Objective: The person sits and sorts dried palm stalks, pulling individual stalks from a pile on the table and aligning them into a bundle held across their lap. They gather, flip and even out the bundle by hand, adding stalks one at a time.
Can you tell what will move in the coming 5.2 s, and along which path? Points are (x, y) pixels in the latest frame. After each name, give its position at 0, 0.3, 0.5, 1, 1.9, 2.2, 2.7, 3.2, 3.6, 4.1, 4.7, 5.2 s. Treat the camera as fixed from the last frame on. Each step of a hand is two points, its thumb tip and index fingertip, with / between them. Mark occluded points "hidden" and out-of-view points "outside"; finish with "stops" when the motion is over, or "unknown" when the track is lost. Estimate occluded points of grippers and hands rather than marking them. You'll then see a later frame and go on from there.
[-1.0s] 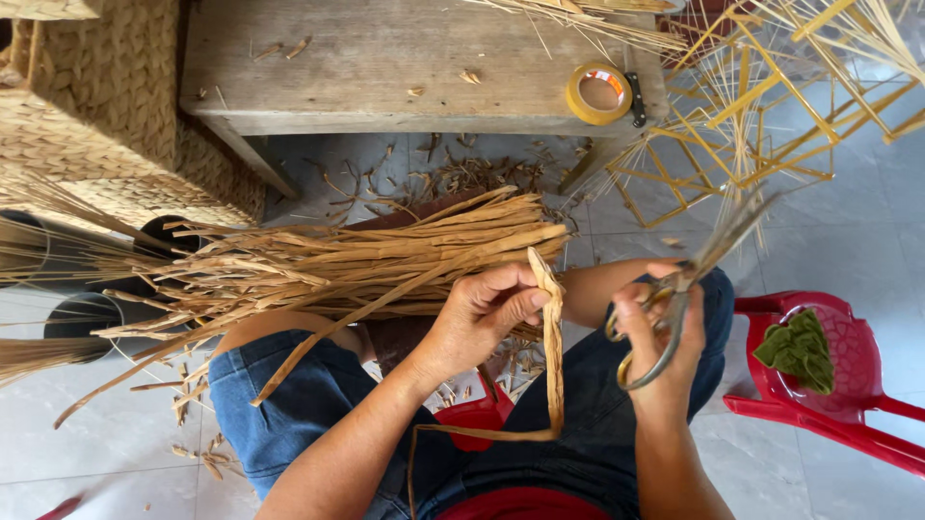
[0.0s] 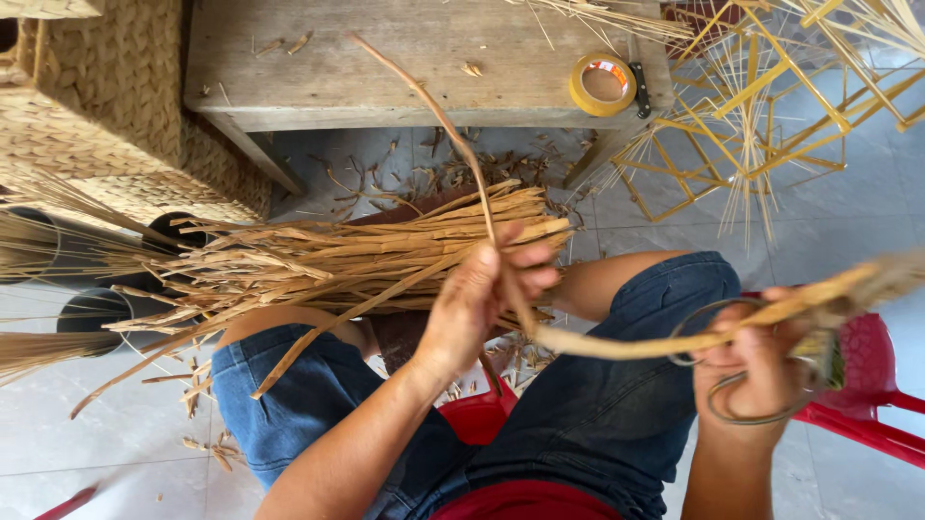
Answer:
metal scissors: (792, 351) (671, 310) (676, 321) (577, 312) (539, 88) (517, 72) (527, 84) stops
long bent dried palm stalk: (538, 334) (488, 403) (469, 412) (465, 388) (382, 283) (341, 269) (354, 234) (377, 252) hidden hidden hidden hidden
flat dried palm stalk strip: (488, 371) (488, 371) (488, 371) (488, 371) (488, 371) (488, 371) (488, 371) (488, 371) (472, 341) (478, 307) (455, 284) (458, 238)
left hand: (480, 252)/(519, 231) (494, 263)/(519, 262) (519, 283)/(536, 277) (509, 288)/(509, 253) (277, 205)/(321, 183) (177, 209)/(220, 180) (183, 214)/(156, 202) (477, 301)/(465, 197) (471, 302)/(450, 208) (481, 289)/(450, 208) (428, 215)/(405, 222) (452, 215)/(445, 212)
right hand: (745, 336)/(767, 309) (641, 333)/(663, 287) (642, 333)/(681, 278) (560, 351)/(572, 297) (535, 110)/(558, 70) (506, 79)/(517, 56) (496, 240)/(485, 218) (494, 248)/(484, 225) (500, 370)/(474, 353) (485, 310)/(476, 307) (447, 266)/(443, 260) (455, 243)/(462, 238)

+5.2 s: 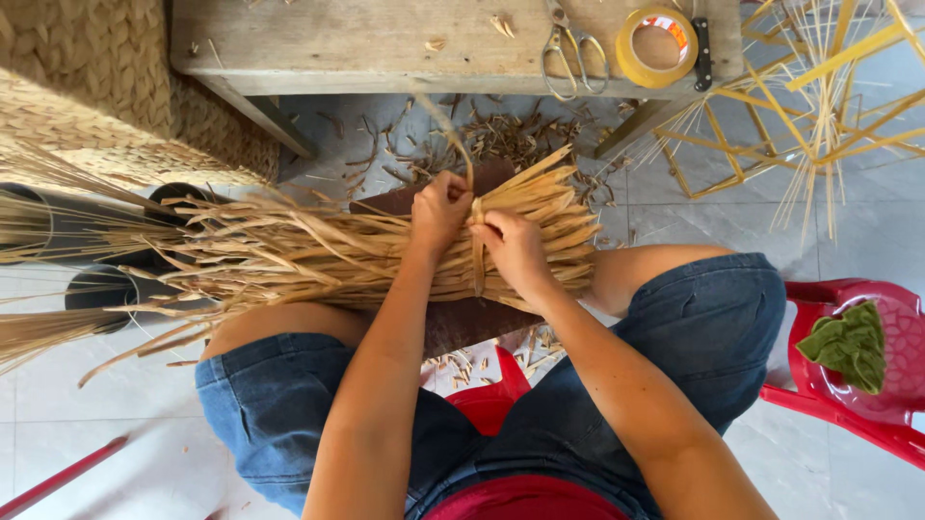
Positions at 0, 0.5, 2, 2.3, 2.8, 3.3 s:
left hand: (470, 192)/(463, 187) (470, 225)/(471, 212) (481, 231)/(456, 193) (483, 236)/(469, 219) (467, 224)/(461, 220) (476, 233)/(469, 226)
right hand: (473, 227)/(480, 221) (477, 210)/(472, 206) (473, 215)/(482, 220) (476, 219)/(485, 225) (465, 241)/(432, 227) (490, 208)/(493, 204)

